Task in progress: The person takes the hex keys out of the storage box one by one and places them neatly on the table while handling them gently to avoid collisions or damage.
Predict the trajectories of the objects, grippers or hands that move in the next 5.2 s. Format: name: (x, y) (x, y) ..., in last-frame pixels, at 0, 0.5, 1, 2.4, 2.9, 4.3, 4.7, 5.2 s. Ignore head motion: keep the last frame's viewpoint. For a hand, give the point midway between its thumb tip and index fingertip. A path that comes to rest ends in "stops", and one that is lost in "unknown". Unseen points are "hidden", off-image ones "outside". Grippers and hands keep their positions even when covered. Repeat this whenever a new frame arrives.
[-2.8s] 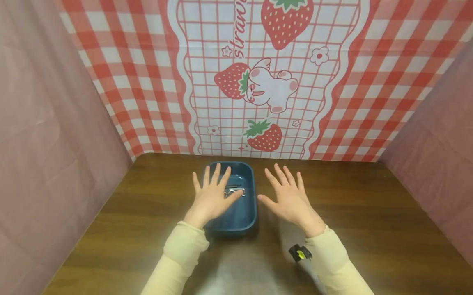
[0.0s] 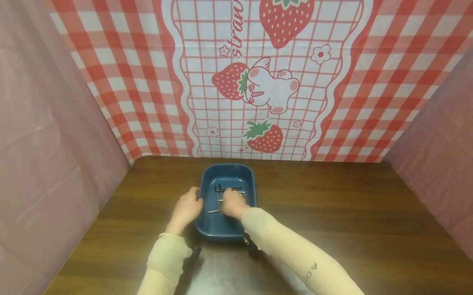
gold hex key: (223, 202) (227, 205) (231, 207) (235, 196) (238, 190) (262, 181) (270, 185) (275, 191)
right hand: (232, 199) (234, 202) (235, 206) (237, 192) (242, 187) (268, 179) (275, 181) (279, 187)

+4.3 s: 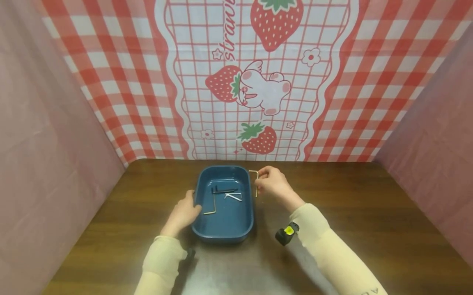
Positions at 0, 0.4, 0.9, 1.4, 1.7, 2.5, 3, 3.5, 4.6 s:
gold hex key: (256, 181) (265, 185) (269, 191) (272, 199) (272, 205) (271, 209) stops
right hand: (262, 180) (269, 181) (273, 187) (276, 195) (276, 201) (275, 205) stops

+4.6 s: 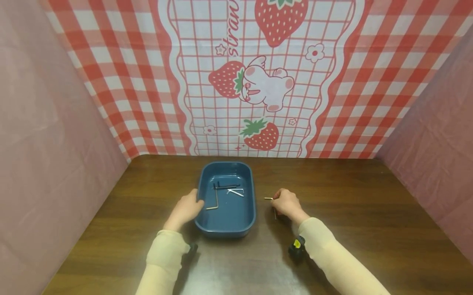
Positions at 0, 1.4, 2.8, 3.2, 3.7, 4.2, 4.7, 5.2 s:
gold hex key: (217, 200) (217, 200) (209, 206) (213, 209) (220, 217) (220, 219) hidden hidden
right hand: (277, 201) (239, 187) (217, 209) (221, 208) (225, 213) (226, 217) (224, 215) (224, 207)

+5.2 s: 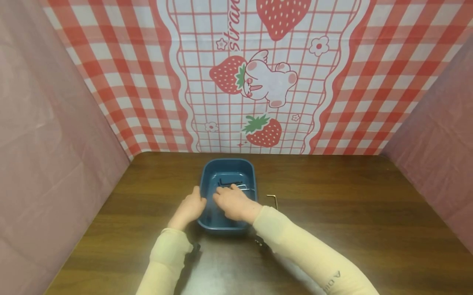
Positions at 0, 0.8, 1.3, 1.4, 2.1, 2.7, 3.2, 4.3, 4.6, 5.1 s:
gold hex key: hidden (230, 201) (235, 199) (237, 198) (246, 193) (256, 190) (264, 189) (282, 185) (287, 192) (292, 196)
right hand: (226, 205) (228, 192) (232, 190) (233, 190) (244, 181) (257, 178) (264, 177) (277, 178) (284, 180) (289, 184)

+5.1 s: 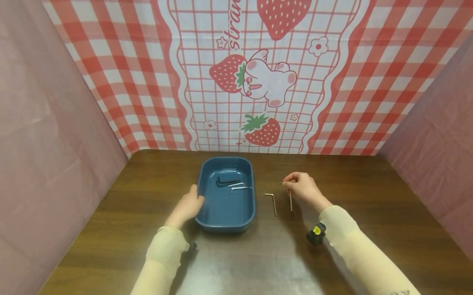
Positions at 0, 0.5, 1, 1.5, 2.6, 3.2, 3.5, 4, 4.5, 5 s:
right hand: (287, 183) (288, 187) (288, 190) (288, 193) (288, 194) (288, 193) (279, 184) (248, 171) (230, 190) (231, 192)

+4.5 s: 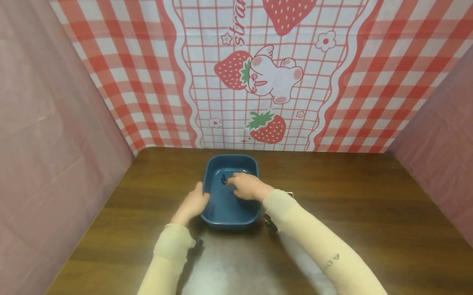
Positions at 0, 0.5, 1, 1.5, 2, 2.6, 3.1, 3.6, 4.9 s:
right hand: (235, 187) (236, 190) (238, 191) (239, 192) (239, 191) (242, 193) (242, 193) (243, 194) (234, 185)

